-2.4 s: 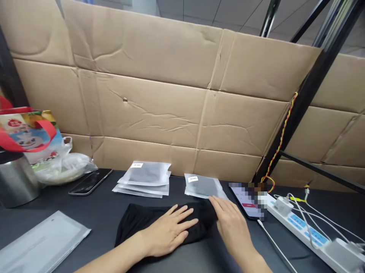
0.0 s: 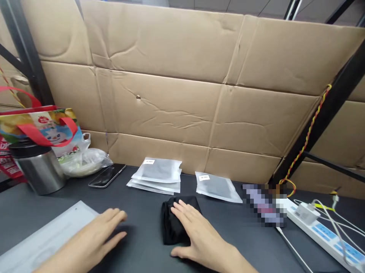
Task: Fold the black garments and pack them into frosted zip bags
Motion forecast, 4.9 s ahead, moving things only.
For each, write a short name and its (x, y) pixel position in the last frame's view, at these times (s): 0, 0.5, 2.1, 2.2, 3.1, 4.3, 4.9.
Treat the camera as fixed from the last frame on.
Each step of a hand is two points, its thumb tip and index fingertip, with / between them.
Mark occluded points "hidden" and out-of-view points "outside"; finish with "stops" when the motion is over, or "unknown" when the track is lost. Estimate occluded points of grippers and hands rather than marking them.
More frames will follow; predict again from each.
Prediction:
black garment: (178, 220) (184, 214) (168, 213) (167, 213) (171, 216) (179, 215) (177, 218)
frosted zip bag with barcode: (46, 239) hidden (169, 218) (168, 218) (164, 217) (176, 219) (176, 221)
right hand: (173, 256)/(173, 209) (184, 223)/(176, 208) (163, 238)/(153, 219) (160, 242)/(154, 218) (199, 228)/(193, 232) unknown

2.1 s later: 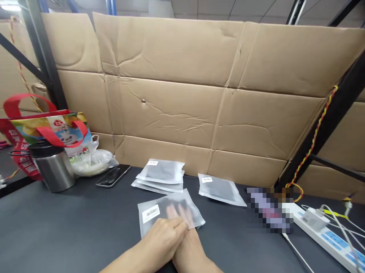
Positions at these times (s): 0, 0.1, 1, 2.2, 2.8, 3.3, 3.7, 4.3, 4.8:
black garment: (170, 212) (169, 212) (172, 215) (180, 214) (179, 217) (177, 210) (177, 212) (181, 214) (194, 193)
frosted zip bag with barcode: (170, 214) (169, 213) (165, 215) (177, 216) (176, 219) (175, 216) (174, 219) (178, 216) (194, 194)
left hand: (181, 229)/(182, 240) (181, 227)/(181, 238) (176, 233)/(175, 235) (177, 227)/(185, 213) (167, 239)/(176, 214) (184, 234)/(187, 228) (199, 235)/(204, 239) (152, 233)/(173, 216) (157, 204)/(179, 189)
right hand: (165, 237)/(156, 217) (162, 241)/(156, 216) (200, 228)/(194, 231) unknown

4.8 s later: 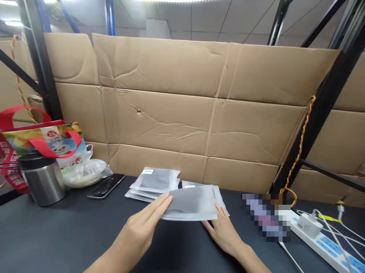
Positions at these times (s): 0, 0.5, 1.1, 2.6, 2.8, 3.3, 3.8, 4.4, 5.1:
black garment: (188, 202) (199, 189) stops
frosted zip bag with barcode: (188, 204) (197, 191) stops
left hand: (150, 215)/(172, 199) (190, 200)/(198, 192) (161, 225)/(170, 216) (160, 224)/(168, 212) (160, 225)/(168, 212) stops
right hand: (202, 218)/(202, 203) (206, 214)/(201, 206) (200, 225)/(193, 220) (203, 223)/(194, 218) (202, 224)/(193, 219) (201, 224)/(192, 220) stops

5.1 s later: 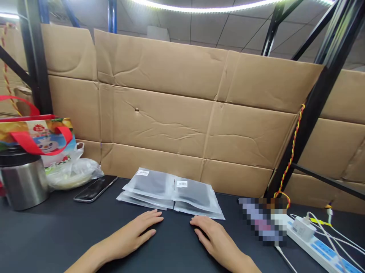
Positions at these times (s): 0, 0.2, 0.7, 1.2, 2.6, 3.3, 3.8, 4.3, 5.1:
black garment: (194, 193) (194, 193) (197, 193) (205, 236) (165, 246) outside (161, 272) (174, 263) (169, 259)
frosted zip bag with barcode: (195, 195) (195, 195) (196, 195) (205, 244) (160, 249) (139, 264) (29, 251) (14, 257) (14, 257)
left hand: (154, 234)/(164, 220) (154, 233)/(163, 220) (153, 233)/(164, 220) (165, 252)/(172, 257) outside (140, 255)/(151, 227) (42, 229)/(60, 217) (147, 259)/(147, 258) (130, 234)/(138, 230)
right hand: (198, 231)/(189, 225) (198, 231)/(190, 225) (181, 201)/(177, 204) (180, 260)/(173, 262) (175, 262)/(167, 255) outside outside (213, 233)/(211, 232) (231, 229)/(227, 224)

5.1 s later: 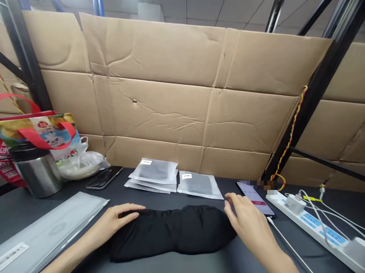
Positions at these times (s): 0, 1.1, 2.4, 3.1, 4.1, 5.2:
black garment: (174, 231) (170, 233) (148, 237) stops
frosted zip bag with barcode: (199, 185) (199, 185) (182, 191) (177, 201) (177, 202) (179, 221)
black garment: (198, 184) (198, 184) (181, 191) (176, 203) (178, 203) (184, 229)
left hand: (139, 213)/(146, 210) (134, 203)/(140, 196) (155, 204)/(158, 190) (161, 214)/(166, 218) (149, 207)/(153, 210) (150, 225)/(171, 207)
right hand: (227, 205)/(224, 202) (195, 199)/(192, 199) (200, 191)/(186, 186) (172, 216)/(172, 216) (208, 193)/(206, 196) (195, 227)/(181, 226)

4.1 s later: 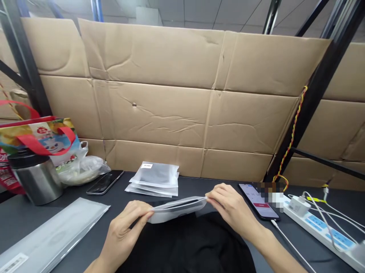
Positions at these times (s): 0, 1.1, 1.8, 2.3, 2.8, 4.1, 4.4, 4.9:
frosted zip bag with barcode: (179, 209) (181, 228) (169, 199) (122, 216) (45, 243) stops
black garment: (180, 209) (186, 236) (177, 244) (180, 246) (179, 252) (165, 233) (173, 232) (183, 240)
left hand: (151, 214)/(154, 217) (152, 232)/(173, 213) (142, 195)/(156, 182) unknown
right hand: (211, 198)/(208, 201) (198, 234)/(183, 233) outside/(171, 251) outside/(169, 244) outside/(167, 238) (187, 245)/(185, 220) (213, 213)/(213, 219) (217, 204)/(214, 202)

